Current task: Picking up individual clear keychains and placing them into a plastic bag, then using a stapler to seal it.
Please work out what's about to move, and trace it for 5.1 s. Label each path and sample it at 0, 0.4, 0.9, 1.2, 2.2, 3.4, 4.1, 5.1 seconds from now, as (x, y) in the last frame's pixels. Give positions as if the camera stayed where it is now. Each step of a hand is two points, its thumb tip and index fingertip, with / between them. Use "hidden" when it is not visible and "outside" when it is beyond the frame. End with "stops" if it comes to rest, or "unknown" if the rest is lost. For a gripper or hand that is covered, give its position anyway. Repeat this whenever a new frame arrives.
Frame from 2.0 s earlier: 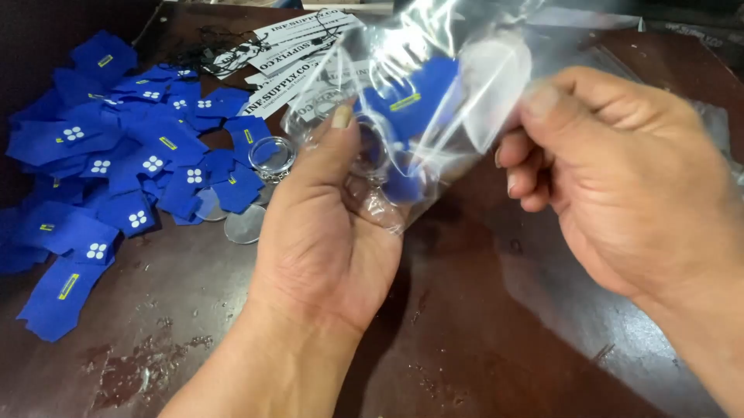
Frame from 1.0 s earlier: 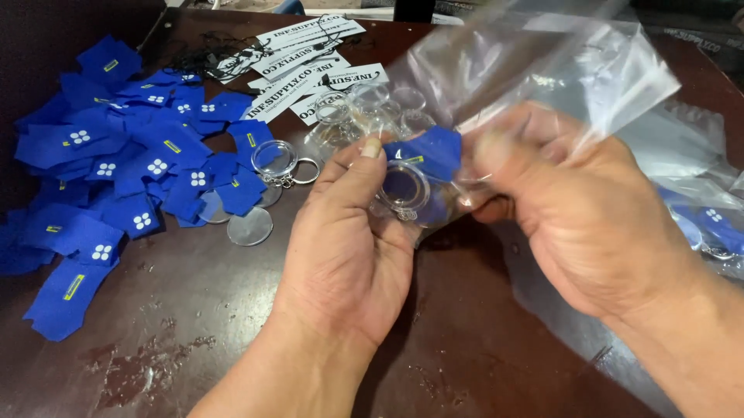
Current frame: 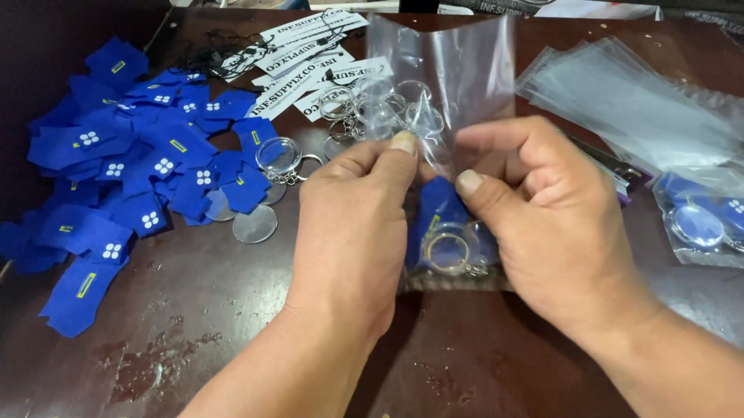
clear plastic bag with keychain and blue fabric: (448, 174) (427, 196) (452, 202) (437, 192) (446, 204) (457, 216) (465, 237) (473, 264)
left hand: (410, 134)/(429, 176) (391, 138)/(420, 157) (399, 117)/(391, 138) (369, 118)/(377, 126) (422, 124)/(422, 160) (446, 157)/(440, 173) (442, 177)/(443, 201) (455, 191)/(457, 219)
right hand: (459, 182)/(458, 144) (458, 187)/(441, 125) (473, 191)/(450, 177) (483, 182)/(460, 158) (502, 180)/(472, 151) (451, 125)/(459, 127) (459, 153)/(456, 157) (458, 120)/(458, 124)

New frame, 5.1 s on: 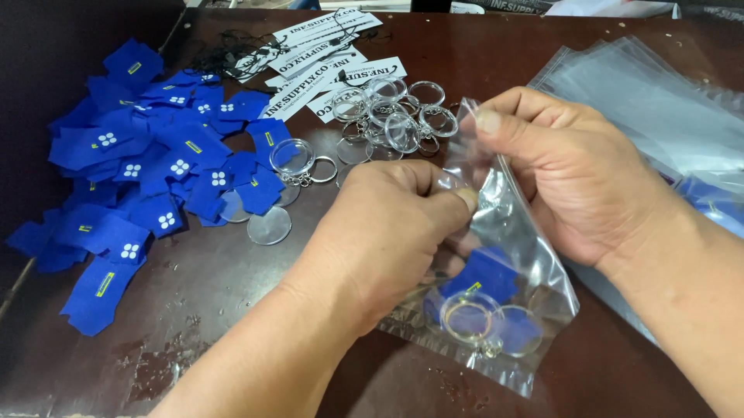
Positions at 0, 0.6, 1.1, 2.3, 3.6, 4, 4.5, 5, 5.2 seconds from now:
clear plastic bag with keychain and blue fabric: (488, 267) (487, 264) (476, 235) (460, 248) (473, 216) (476, 227) (479, 226) (482, 244) (479, 241)
left hand: (471, 194)/(473, 222) (473, 176)/(469, 210) (452, 164)/(452, 187) (416, 118)/(410, 133) (482, 155)/(449, 189) (456, 176)/(443, 210) (455, 168)/(456, 199) (462, 181)/(449, 222) (463, 175)/(455, 212)
right hand: (473, 121)/(473, 125) (483, 114)/(475, 119) (492, 141)/(473, 146) (466, 196)/(456, 194) (489, 156)/(487, 173) (500, 146)/(480, 162) (487, 166)/(486, 167) (489, 131)/(497, 136) (495, 126)/(488, 133)

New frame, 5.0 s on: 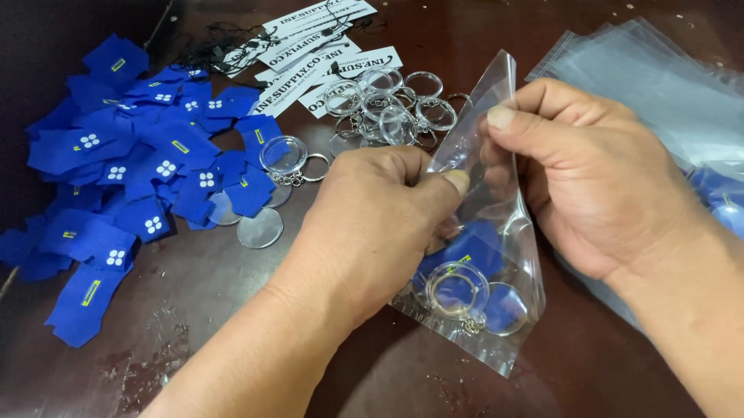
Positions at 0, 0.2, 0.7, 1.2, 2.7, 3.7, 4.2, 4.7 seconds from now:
clear plastic bag with keychain and blue fabric: (482, 244) (479, 240) (469, 218) (478, 211) (470, 228) (472, 231) (459, 238) (454, 258)
left hand: (460, 178)/(446, 222) (462, 171)/(453, 211) (447, 156)/(440, 192) (429, 169)/(460, 160) (442, 161)/(439, 184) (435, 173)/(454, 157) (448, 142)/(438, 166) (449, 185)/(432, 200)
right hand: (488, 124)/(497, 128) (495, 118)/(488, 126) (486, 159)/(477, 154) (494, 153)/(482, 137) (484, 170)/(463, 125) (478, 172)/(473, 148) (494, 174)/(487, 162) (461, 184)/(459, 177)

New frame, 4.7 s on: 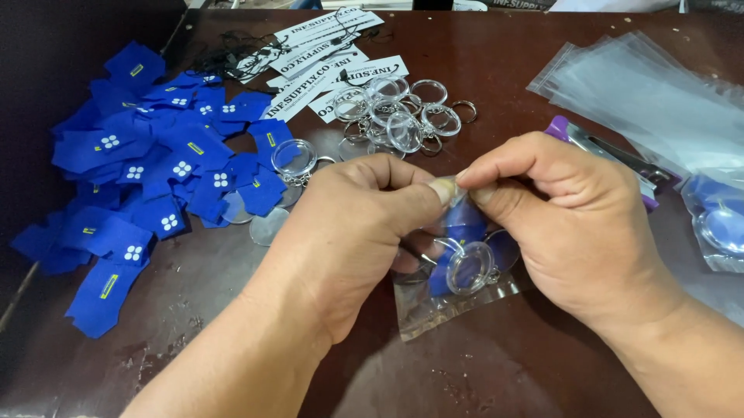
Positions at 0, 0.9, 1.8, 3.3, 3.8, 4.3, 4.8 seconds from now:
clear plastic bag with keychain and blue fabric: (457, 258) (461, 269) (474, 262) (471, 258) (472, 272) (470, 276) (478, 276)
purple and metal stapler: (604, 157) (604, 157) (556, 136) (513, 120) (474, 139) (476, 142) (483, 141)
left hand: (453, 187)/(437, 202) (455, 199)/(434, 225) (437, 202)/(432, 221) (443, 200)/(436, 220) (452, 209)/(433, 232) (458, 211)/(444, 228) (457, 214)/(458, 201)
right hand: (465, 187)/(462, 180) (451, 188)/(460, 203) (548, 140)/(558, 118) (481, 98)/(535, 61) (453, 74)/(484, 132) (487, 55)/(470, 122) (494, 52)/(475, 124)

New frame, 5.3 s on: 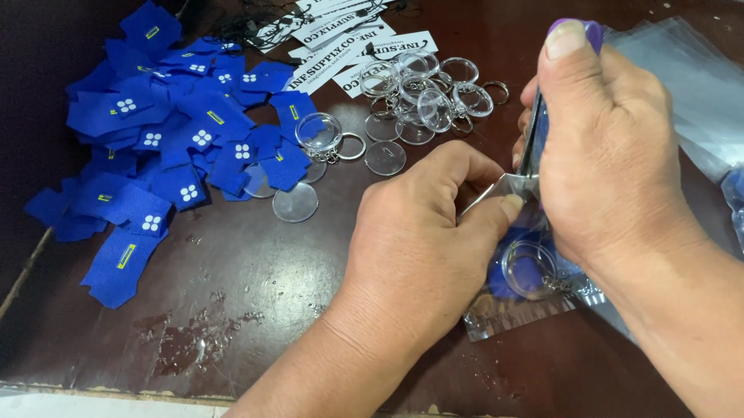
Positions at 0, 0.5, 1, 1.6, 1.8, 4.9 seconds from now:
clear plastic bag with keychain and blue fabric: (523, 262) (520, 265) (521, 272) (529, 266) (529, 266) (719, 199)
purple and metal stapler: (538, 122) (534, 130) (525, 133) (542, 122) (541, 123) (558, 162)
left hand: (507, 202)/(501, 200) (498, 192)/(489, 211) (500, 195)/(485, 216) (514, 203)/(498, 213) (511, 205)/(498, 215) (500, 191)/(499, 191)
right hand: (567, 20)/(531, 102) (562, 27)/(528, 107) (545, 34)/(516, 109) (567, 15)/(532, 95) (565, 16)/(532, 93) unknown

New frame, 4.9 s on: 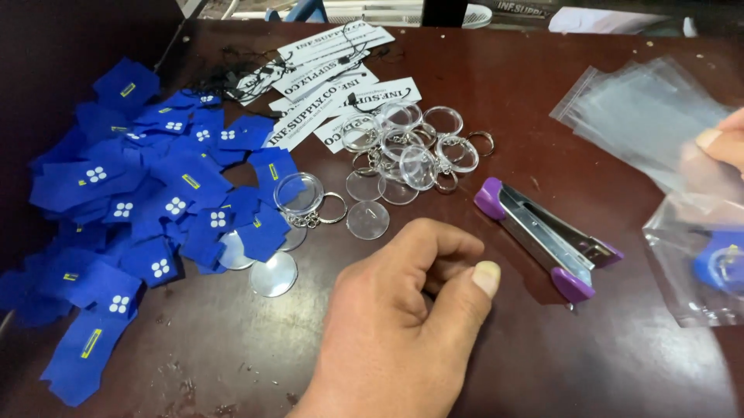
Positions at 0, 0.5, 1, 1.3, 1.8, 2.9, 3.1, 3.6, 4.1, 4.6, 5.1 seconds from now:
empty clear plastic bag: (663, 128) (682, 111) (694, 102) (584, 122) (516, 161) (433, 219) (416, 214) (432, 216) (473, 190) (519, 241) (493, 186)
left hand: (482, 273)/(482, 267) (481, 274)/(480, 271) (478, 269)/(473, 245) (520, 256)/(470, 206) (442, 216)/(436, 234) (403, 230)/(365, 136) (389, 232)/(393, 159) (423, 276)/(438, 175) (457, 233)/(417, 118) (489, 229)/(498, 158) (393, 176)/(379, 160)

